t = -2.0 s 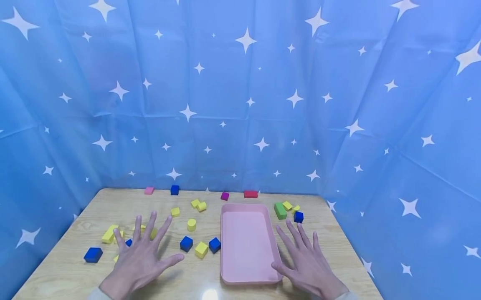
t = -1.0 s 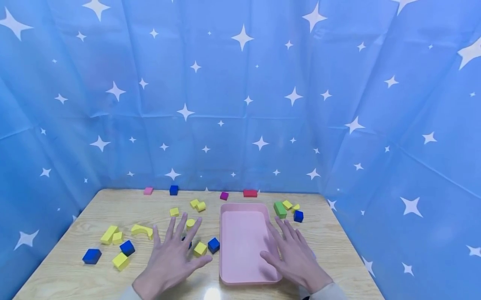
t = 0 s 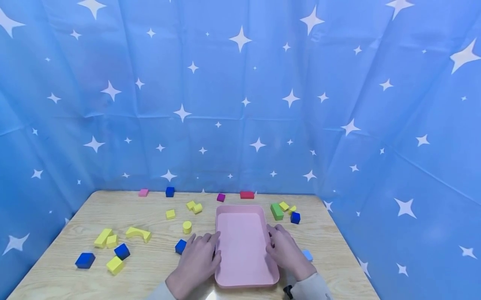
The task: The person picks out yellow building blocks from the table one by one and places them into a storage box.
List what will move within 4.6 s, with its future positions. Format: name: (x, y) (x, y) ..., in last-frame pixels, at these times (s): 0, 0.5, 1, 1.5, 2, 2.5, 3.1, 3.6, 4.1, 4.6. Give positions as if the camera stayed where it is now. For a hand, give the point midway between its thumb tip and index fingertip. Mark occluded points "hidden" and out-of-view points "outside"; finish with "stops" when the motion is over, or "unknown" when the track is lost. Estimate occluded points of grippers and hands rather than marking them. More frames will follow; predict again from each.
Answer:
pink storage tray: (245, 246) (235, 248) stops
yellow cylinder block: (292, 209) (292, 209) (292, 209) (292, 209) (292, 209) (293, 208) (292, 208) (293, 207) (288, 206) (274, 212)
left hand: (225, 244) (215, 245) (214, 233) stops
right hand: (273, 235) (263, 236) (262, 235) (285, 213) (294, 209) (295, 209) (296, 208) (297, 206) (293, 205) (278, 213)

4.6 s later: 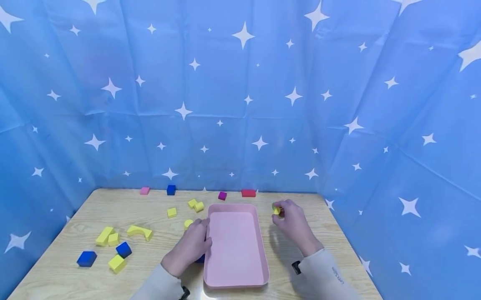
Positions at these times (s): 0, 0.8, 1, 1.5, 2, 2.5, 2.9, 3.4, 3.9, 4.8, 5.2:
yellow cylinder block: (277, 211) (249, 238) (246, 242) (236, 253) stops
right hand: (280, 212) (251, 241) (247, 246) (243, 249) (249, 233) (267, 214) (283, 206) (291, 202) (289, 205) stops

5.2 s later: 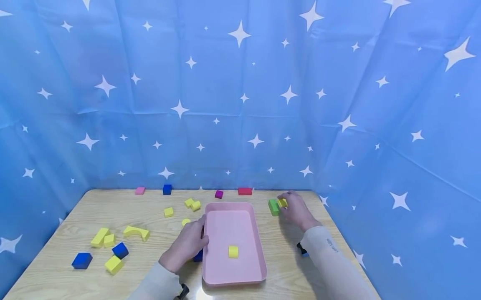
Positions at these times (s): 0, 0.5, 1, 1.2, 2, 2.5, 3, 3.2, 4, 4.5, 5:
yellow cube block: (283, 203) (264, 206) (242, 219) (239, 225) (238, 233) stops
left hand: (214, 226) (214, 226) (214, 226) (213, 226) (213, 226) (212, 225) (214, 225) (213, 225) (207, 216) (196, 217) (196, 222)
right hand: (285, 204) (266, 208) (245, 222) (243, 228) (243, 231) (250, 221) (258, 223) (259, 225) (261, 228) stops

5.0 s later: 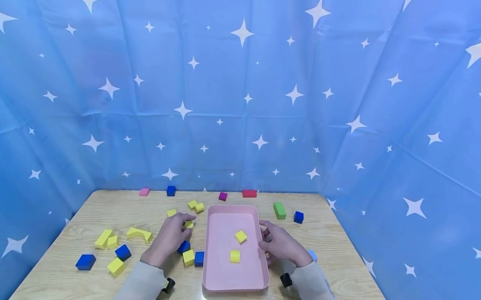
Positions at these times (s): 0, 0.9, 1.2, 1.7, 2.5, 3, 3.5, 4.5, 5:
yellow cylinder block: (189, 224) (189, 222) (191, 221) (197, 221) (210, 227) (216, 233) (219, 236) (218, 245) (218, 245)
left hand: (199, 224) (198, 223) (200, 222) (207, 222) (220, 229) (225, 235) (229, 239) (220, 237) (212, 244)

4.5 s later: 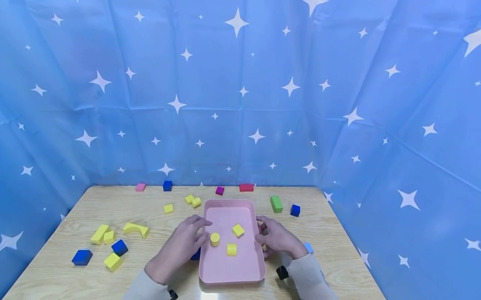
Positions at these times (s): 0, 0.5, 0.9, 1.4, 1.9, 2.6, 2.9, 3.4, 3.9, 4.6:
yellow cube block: (184, 252) (184, 252) (184, 252) (185, 251) (186, 251) (185, 251) (187, 246) (189, 235) (198, 228) (217, 231)
left hand: (216, 232) (208, 239) (198, 250) (197, 253) (197, 255) (196, 253) (197, 250) (200, 238) (210, 230) (228, 233)

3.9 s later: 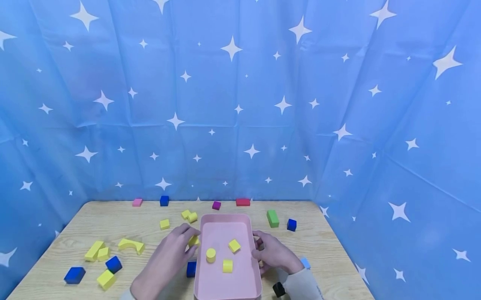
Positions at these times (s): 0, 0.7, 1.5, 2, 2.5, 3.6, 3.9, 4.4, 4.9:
yellow cube block: (194, 241) (213, 243) (220, 247) (226, 248) stops
left hand: (205, 243) (224, 245) (232, 251) (236, 252) (233, 250) (210, 221) (204, 216) stops

